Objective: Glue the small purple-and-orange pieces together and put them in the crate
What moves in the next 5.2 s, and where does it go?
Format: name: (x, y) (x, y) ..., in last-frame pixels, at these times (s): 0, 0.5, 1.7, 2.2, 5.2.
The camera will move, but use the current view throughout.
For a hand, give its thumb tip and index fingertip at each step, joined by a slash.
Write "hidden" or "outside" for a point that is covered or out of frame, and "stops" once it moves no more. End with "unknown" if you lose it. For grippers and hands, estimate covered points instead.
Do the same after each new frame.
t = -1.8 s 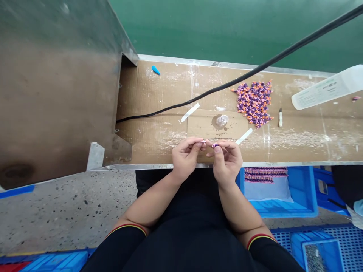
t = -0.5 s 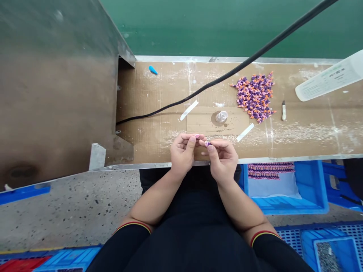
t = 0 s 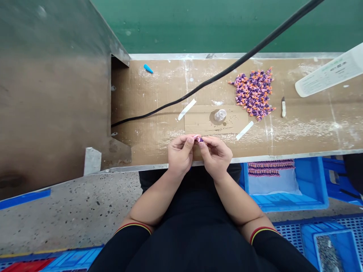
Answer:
small pink piece: (196, 138) (195, 137) (203, 135) (204, 135) hidden
left hand: (193, 138)/(194, 138) (193, 138)/(195, 138) (191, 145)/(201, 138) (191, 146)/(202, 139) unknown
right hand: (199, 143)/(198, 141) (200, 142)/(198, 140) (204, 140)/(203, 139) (205, 140)/(203, 139) (327, 161)/(327, 156)

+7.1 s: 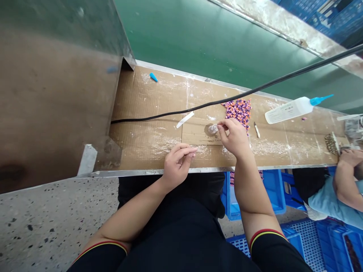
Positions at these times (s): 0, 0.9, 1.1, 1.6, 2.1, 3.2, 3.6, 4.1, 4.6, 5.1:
small purple-and-orange piece: (218, 125) (230, 136) (219, 143) (206, 148) (206, 149) (203, 149) (201, 149) (195, 148) (196, 148) (200, 147)
small pink piece: (193, 154) (193, 151) (194, 151) (197, 147) (198, 148) (198, 148) (195, 146) (193, 146) (195, 146) (199, 145)
left hand: (192, 153)/(198, 151) (190, 150)/(197, 143) (193, 149)/(197, 146) (197, 149)/(197, 146) (198, 148)/(198, 147) (197, 148)/(195, 148) (195, 147)/(192, 147) (194, 148)/(190, 148) (194, 150)/(194, 148) (191, 155)/(198, 148)
right hand: (220, 126)/(218, 128) (232, 136)/(230, 138) (222, 142)/(218, 144) (209, 150)/(206, 148) (209, 151)/(205, 149) (206, 151)/(203, 150) (205, 149)/(201, 148) (196, 151)/(194, 149) (196, 151)/(196, 149) (200, 149)/(198, 148)

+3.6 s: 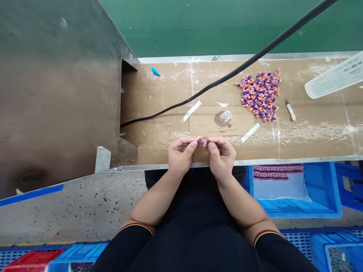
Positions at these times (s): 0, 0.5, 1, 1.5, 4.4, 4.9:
left hand: (197, 141)/(197, 140) (196, 143)/(194, 142) (198, 144)/(198, 142) (196, 150)/(203, 141) unknown
right hand: (210, 143)/(206, 142) (200, 145)/(198, 143) (201, 144)/(200, 143) (206, 143)/(203, 142) (324, 175)/(324, 170) (274, 116)/(272, 118)

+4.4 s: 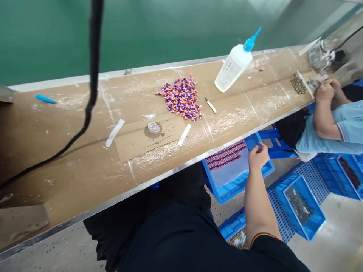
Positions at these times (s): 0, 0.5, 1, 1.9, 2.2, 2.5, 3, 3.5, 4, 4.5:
small purple-and-orange piece: hidden (199, 115) (175, 121) (148, 127) (161, 125) (177, 128) (174, 129) (131, 163) (128, 162) (127, 162)
small pink piece: hidden hidden (77, 229) (132, 179) (130, 178) (124, 177) (113, 174) (122, 165) (115, 164) (119, 162)
right hand: (254, 147)/(255, 143) (200, 116)/(200, 117) (176, 122)/(175, 121) (152, 127)/(148, 128) (165, 126)/(163, 125) (180, 128)/(178, 127) (176, 131)/(175, 129) (137, 164)/(135, 162) (132, 165)/(129, 161) (127, 166)/(125, 164)

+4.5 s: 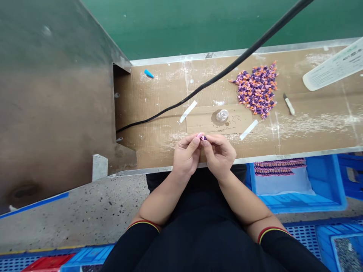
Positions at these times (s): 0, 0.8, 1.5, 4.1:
small purple-and-orange piece: (204, 138) (203, 138) (205, 139) (301, 172)
small pink piece: (200, 136) (200, 136) (203, 138) (301, 171)
right hand: (204, 141)/(203, 139) (204, 140)/(203, 139) (205, 141)/(204, 142) (302, 174)/(299, 171)

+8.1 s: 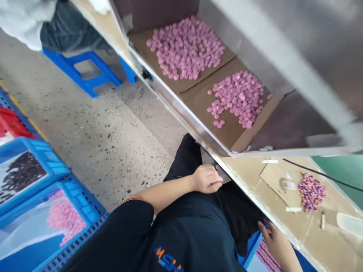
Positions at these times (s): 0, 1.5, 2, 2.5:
right hand: (257, 221)/(256, 223) (300, 170)/(294, 166) (316, 177)/(311, 171) (325, 183)/(324, 178)

